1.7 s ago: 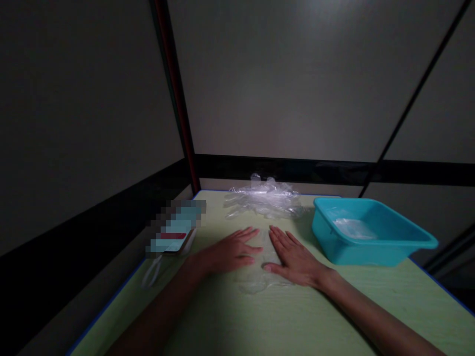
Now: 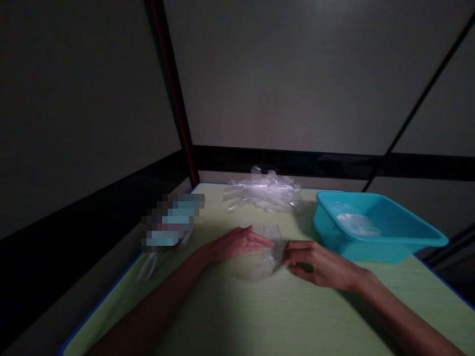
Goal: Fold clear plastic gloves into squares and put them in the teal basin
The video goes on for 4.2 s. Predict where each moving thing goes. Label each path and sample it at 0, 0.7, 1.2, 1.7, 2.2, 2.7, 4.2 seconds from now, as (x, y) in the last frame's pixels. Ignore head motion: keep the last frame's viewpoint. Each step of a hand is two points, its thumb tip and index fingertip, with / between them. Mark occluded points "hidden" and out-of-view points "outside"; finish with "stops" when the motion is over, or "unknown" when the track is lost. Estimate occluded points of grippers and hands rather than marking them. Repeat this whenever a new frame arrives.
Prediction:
clear plastic glove: (260, 253) (259, 236) (262, 244) (261, 243) (258, 243) (259, 241) (264, 241)
left hand: (253, 226)/(272, 245) (248, 212)/(266, 231) (250, 217)/(267, 236) (249, 218)/(266, 235) (245, 219)/(259, 231) (247, 220)/(257, 229) (271, 244)/(273, 226)
right hand: (295, 270)/(283, 272) (277, 229)/(283, 233) (279, 235)/(282, 232) (283, 234)/(281, 228) (281, 231)/(279, 225) (281, 230)/(279, 224) (268, 247)/(266, 226)

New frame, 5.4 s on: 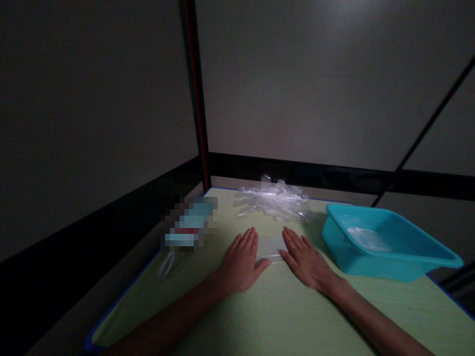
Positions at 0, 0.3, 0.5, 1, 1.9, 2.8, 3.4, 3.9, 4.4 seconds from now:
clear plastic glove: (270, 249) (273, 249) (273, 250) (273, 253) (269, 263) (266, 263) (268, 248) (265, 241) (265, 242)
right hand: (282, 252)/(283, 233) (296, 242)/(289, 230) (297, 242)/(285, 232) (301, 244)/(288, 233) (290, 276)/(286, 282) (285, 279)/(283, 285) (283, 251)/(283, 253) (275, 243)/(279, 238) (272, 240)/(276, 232)

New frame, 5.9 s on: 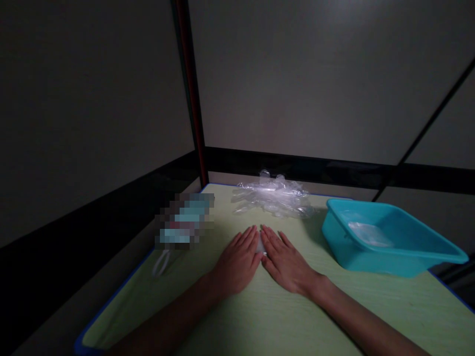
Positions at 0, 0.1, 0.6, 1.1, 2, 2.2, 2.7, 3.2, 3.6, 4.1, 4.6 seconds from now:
clear plastic glove: (260, 242) (260, 242) (260, 243) (262, 244) (263, 242) (263, 241) (269, 245) (269, 243) (281, 229) (344, 212) (393, 203)
left hand: (260, 255)/(262, 235) (261, 256)/(262, 235) (261, 262)/(260, 236) (263, 271)/(266, 239) (257, 265)/(263, 237) (257, 266)/(264, 239) (260, 243)/(258, 247) (259, 238)/(258, 237) (272, 236)/(268, 231) (333, 223)/(323, 221) (338, 218)/(329, 222)
right hand: (262, 258)/(259, 233) (262, 258)/(260, 234) (263, 259)/(261, 235) (263, 264)/(261, 236) (274, 253)/(273, 258) (275, 253)/(272, 257) (282, 236)/(284, 240) (273, 245)/(277, 240) (286, 229)/(290, 228) (349, 224)/(342, 218) (404, 209)/(410, 211)

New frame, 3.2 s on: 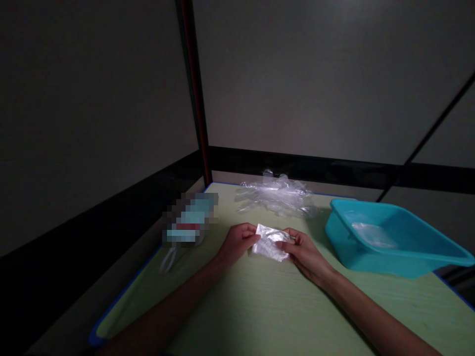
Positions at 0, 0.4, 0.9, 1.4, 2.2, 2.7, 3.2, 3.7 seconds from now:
clear plastic glove: (272, 242) (284, 229) (347, 214) (398, 204) (341, 233) (338, 230) (338, 235) (335, 238)
left hand: (262, 238)/(261, 236) (275, 236)/(271, 231) (336, 225)/(327, 222) (341, 219)/(332, 223) (343, 226)/(344, 225) (342, 226)/(342, 226) stops
right hand: (276, 244)/(280, 240) (290, 229)/(293, 228) (353, 225)/(346, 219) (409, 211)/(415, 213) (347, 241)/(339, 237) (351, 235)/(338, 234) (349, 243)/(331, 237) (334, 242)/(326, 239)

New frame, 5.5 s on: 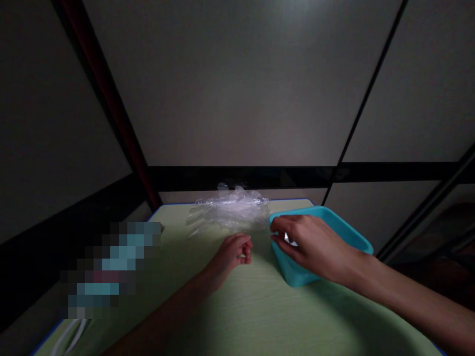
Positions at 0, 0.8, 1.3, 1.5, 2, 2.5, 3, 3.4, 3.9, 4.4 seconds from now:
clear plastic glove: hidden (230, 207) (215, 196) (202, 193) (208, 180) (202, 246) (213, 266) (219, 266) (221, 267) (215, 270)
left hand: (250, 237)/(249, 245) (214, 255)/(213, 254) (209, 249)/(208, 250) (206, 246)/(211, 238) (198, 241)/(205, 234) (188, 239)/(204, 245) (206, 248)/(219, 254) (211, 255)/(224, 256) (198, 247)/(213, 241) (204, 247)/(212, 247)
right hand: (277, 237)/(279, 241) (228, 218)/(232, 211) (226, 177)/(226, 178) (223, 182)/(224, 187) (235, 161)/(229, 166) (231, 310)/(226, 302) (239, 279)/(243, 269) (244, 266)/(256, 237) (257, 257)/(257, 241) (252, 258)/(245, 244)

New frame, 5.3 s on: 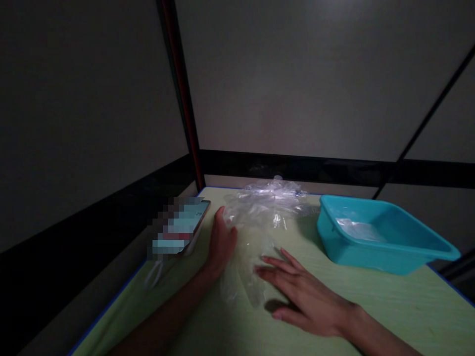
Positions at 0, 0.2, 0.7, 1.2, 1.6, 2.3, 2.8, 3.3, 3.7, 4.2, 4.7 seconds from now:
clear plastic glove: (252, 252) (254, 265) (265, 277) (275, 293) (272, 292) (275, 295) (274, 292) (276, 299) (277, 298) (278, 308) (284, 320)
left hand: (234, 227)/(226, 206) (234, 227)/(228, 204) (264, 273)/(275, 245) (264, 276)/(262, 249) (253, 268)/(253, 242) (253, 271)/(250, 245) (245, 270)/(241, 244) (242, 274)/(236, 246) (242, 242)/(244, 235) (245, 236)/(243, 248) (257, 275)/(254, 250)
right hand: (276, 324)/(255, 277) (281, 323)/(261, 290) (289, 270)/(278, 266) (293, 249)/(278, 239) (257, 264)/(254, 239) (263, 262)/(267, 235) (290, 345)/(281, 285) outside/(303, 298) (275, 236)/(271, 219) (287, 242)/(279, 224) (292, 274)/(276, 251)

